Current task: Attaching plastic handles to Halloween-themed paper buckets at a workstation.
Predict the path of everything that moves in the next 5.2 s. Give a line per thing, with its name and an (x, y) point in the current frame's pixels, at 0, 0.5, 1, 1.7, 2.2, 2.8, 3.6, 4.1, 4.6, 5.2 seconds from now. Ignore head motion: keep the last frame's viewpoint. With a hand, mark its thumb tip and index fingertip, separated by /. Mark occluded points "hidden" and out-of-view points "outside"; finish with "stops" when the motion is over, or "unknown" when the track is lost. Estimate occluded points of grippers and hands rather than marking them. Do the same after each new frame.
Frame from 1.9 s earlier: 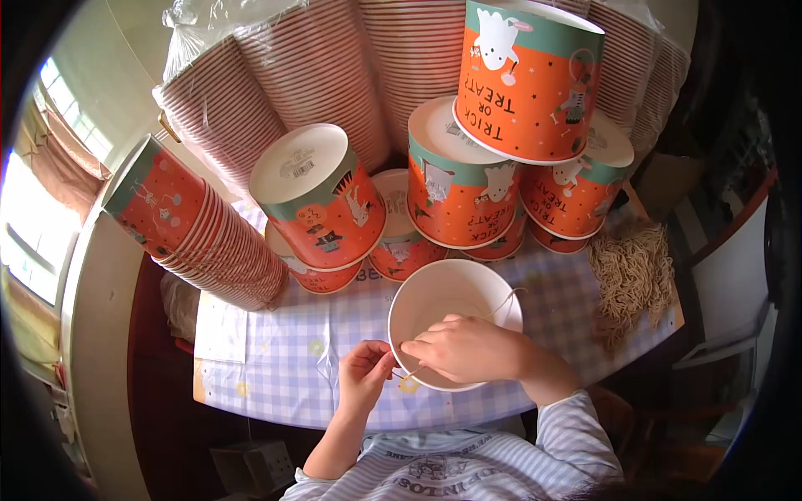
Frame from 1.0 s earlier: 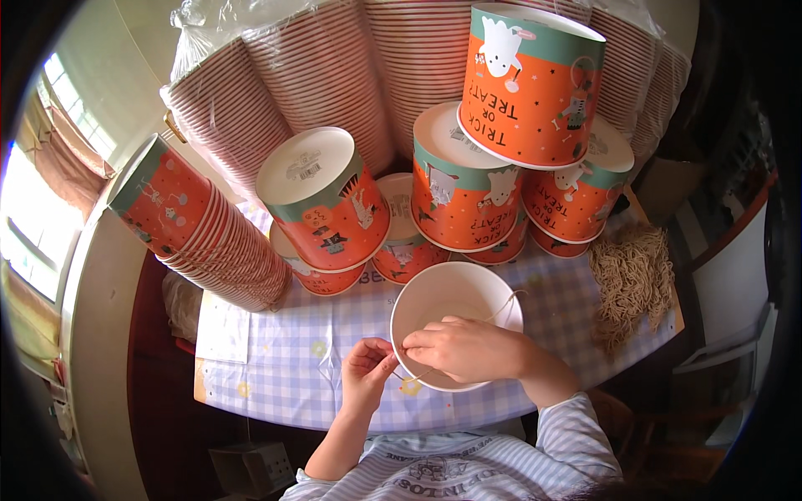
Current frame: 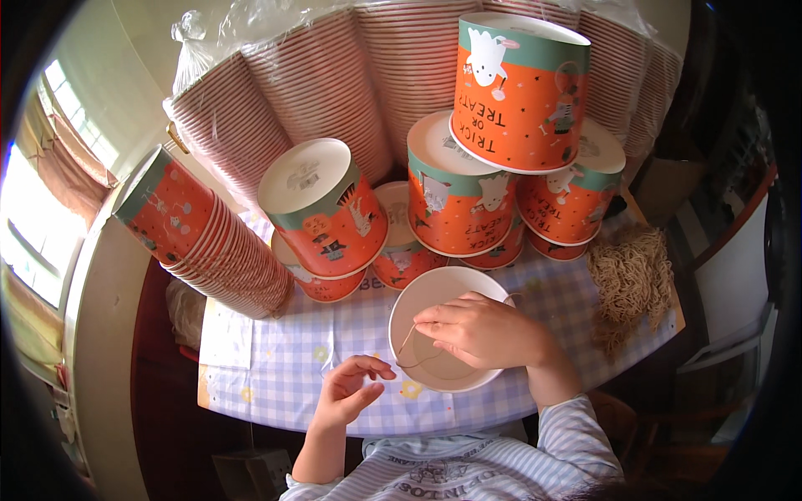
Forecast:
twine handle string: (405, 344) (410, 324) (411, 321) (417, 338) (417, 339) (417, 337) (418, 333) (416, 323) (413, 318) (404, 320)
left hand: (381, 386)/(382, 367) (407, 335)/(407, 321) (410, 331)/(409, 323) (416, 336)/(418, 325) (416, 343)/(422, 339) (414, 334)/(420, 336) (422, 338)/(419, 324) (410, 326)/(413, 324) (408, 325)/(405, 323) (399, 326)/(395, 322)
right hand: (440, 344)/(421, 329) (437, 338)/(421, 318) (433, 337)/(418, 313) (432, 363)/(425, 351) (443, 330)/(428, 331) (431, 348)/(420, 347) (427, 341)/(421, 331) (414, 346)/(418, 320) (411, 339)/(414, 332) (410, 334)/(417, 328)

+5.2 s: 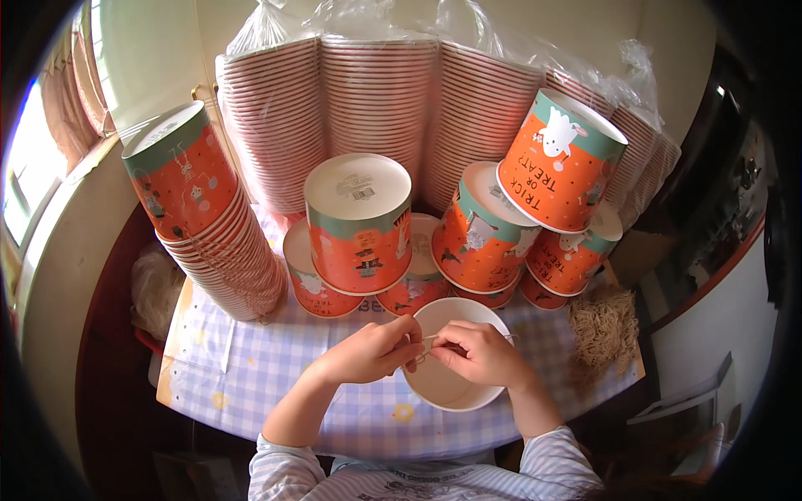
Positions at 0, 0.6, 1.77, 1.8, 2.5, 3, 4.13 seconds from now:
right hand: (431, 356)/(435, 351) (419, 359)/(417, 353) (427, 357)/(428, 352) (427, 357)/(429, 352) (439, 359)/(433, 359) (427, 361)/(426, 356) (423, 352)/(425, 343)

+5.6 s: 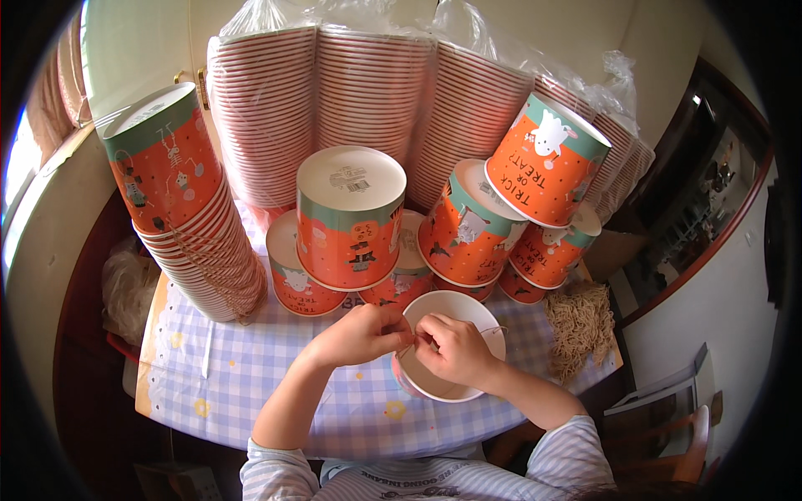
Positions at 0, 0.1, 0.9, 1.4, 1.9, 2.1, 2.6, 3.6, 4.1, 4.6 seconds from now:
right hand: (417, 340)/(423, 336) (416, 341)/(423, 337) (418, 343)/(421, 339) (412, 347)/(417, 335) (418, 339)/(418, 332) (416, 341)/(417, 333) (417, 342)/(419, 340) (432, 354)/(428, 341) (427, 350)/(426, 342) (427, 337)/(429, 334)

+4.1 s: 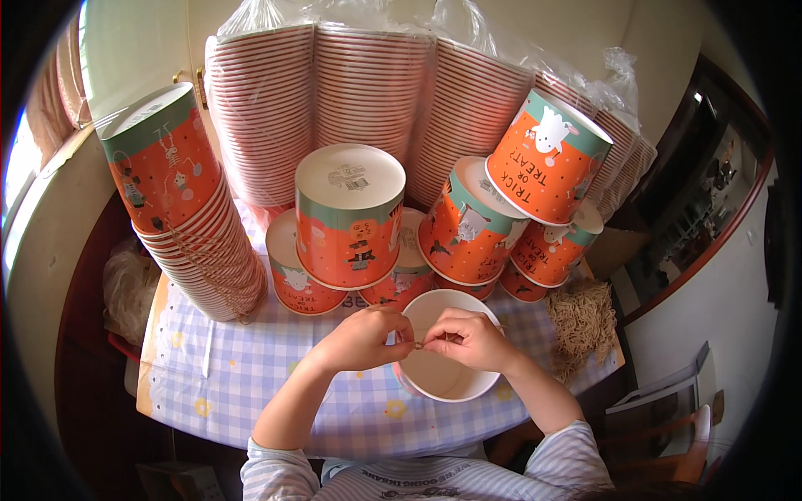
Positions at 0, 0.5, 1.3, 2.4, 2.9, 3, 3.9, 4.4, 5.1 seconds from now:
right hand: (427, 349)/(426, 341) (428, 336)/(430, 333) (426, 339)/(425, 334) (424, 343)/(424, 341) (423, 342)/(422, 339) (423, 341)/(423, 339) (428, 343)/(427, 342) (427, 344)/(428, 342) (430, 340)/(433, 323)

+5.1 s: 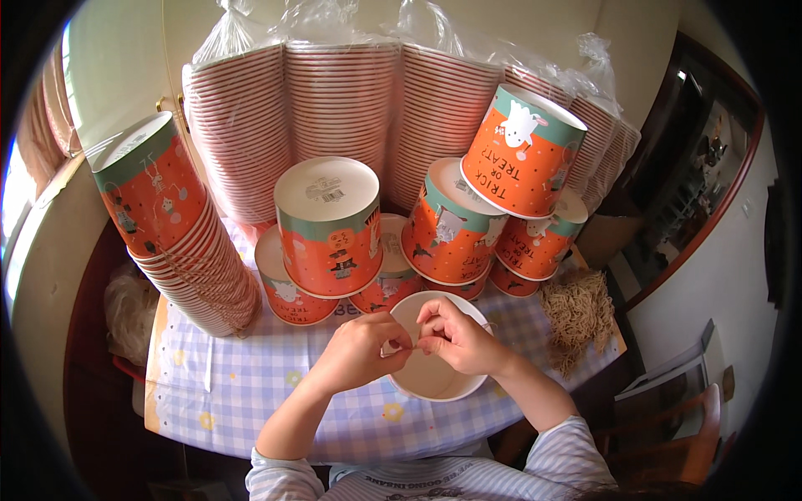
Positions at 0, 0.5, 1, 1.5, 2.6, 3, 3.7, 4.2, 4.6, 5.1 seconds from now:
orange Halloween paper bucket: (437, 347) (428, 351) (426, 360) (430, 361) (430, 357) (433, 354) (410, 373) (417, 363) (419, 379) (422, 393)
twine handle string: (414, 348) (458, 373) (403, 417) (475, 378) (473, 383) (468, 379) (494, 370) (458, 394) (460, 396) (464, 392)
left hand: (404, 355)/(404, 347) (362, 382)/(362, 379) (395, 424)/(393, 422) (402, 426)/(403, 419) (409, 402)/(407, 406) (407, 404)/(404, 407) (356, 343)/(355, 329) (331, 344)/(326, 335) (341, 353)/(337, 349) (357, 363)/(353, 356)
right hand: (417, 342)/(419, 326) (413, 409)/(412, 399) (415, 441)/(420, 427) (414, 431)/(415, 431) (424, 441)/(422, 443) (420, 439)/(425, 443) (464, 414)/(475, 398) (448, 431)/(461, 426) (455, 414)/(458, 401) (462, 392)/(464, 381)

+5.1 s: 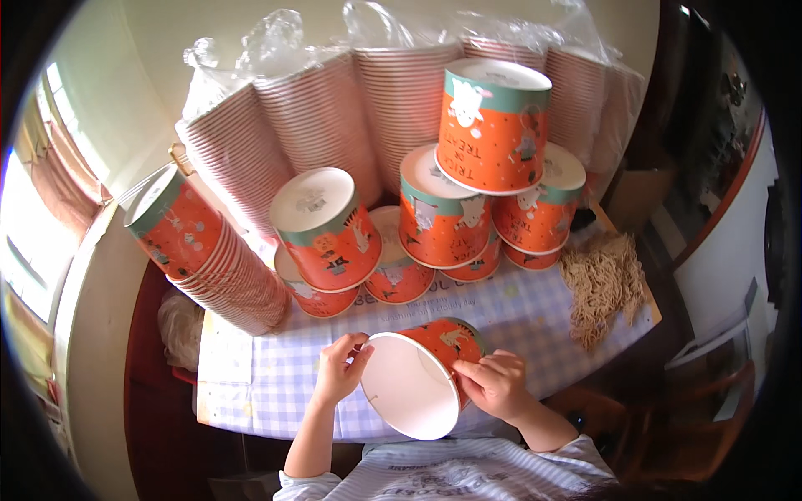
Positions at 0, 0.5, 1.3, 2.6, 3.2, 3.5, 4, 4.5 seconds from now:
orange Halloween paper bucket: (422, 374) (335, 389) (175, 227) (187, 214) (188, 215) (183, 219) (174, 220) (174, 220)
orange Halloween paper bucket: (326, 230) (326, 230) (326, 230) (326, 230) (326, 230) (326, 230) (326, 230) (342, 253)
left hand: (369, 348)/(365, 342) (295, 368)/(305, 357) (123, 243)/(133, 247) (174, 236)/(182, 242) (176, 243)/(184, 247) (176, 251)/(182, 251) (270, 285)/(264, 271) (308, 283)/(295, 271)
right hand: (459, 374)/(456, 364) (417, 406)/(413, 395) (204, 167)/(204, 175) (215, 221)/(226, 214) (216, 220)/(221, 217) (221, 231)/(234, 215) (395, 406)/(384, 389) (465, 402)/(461, 390)

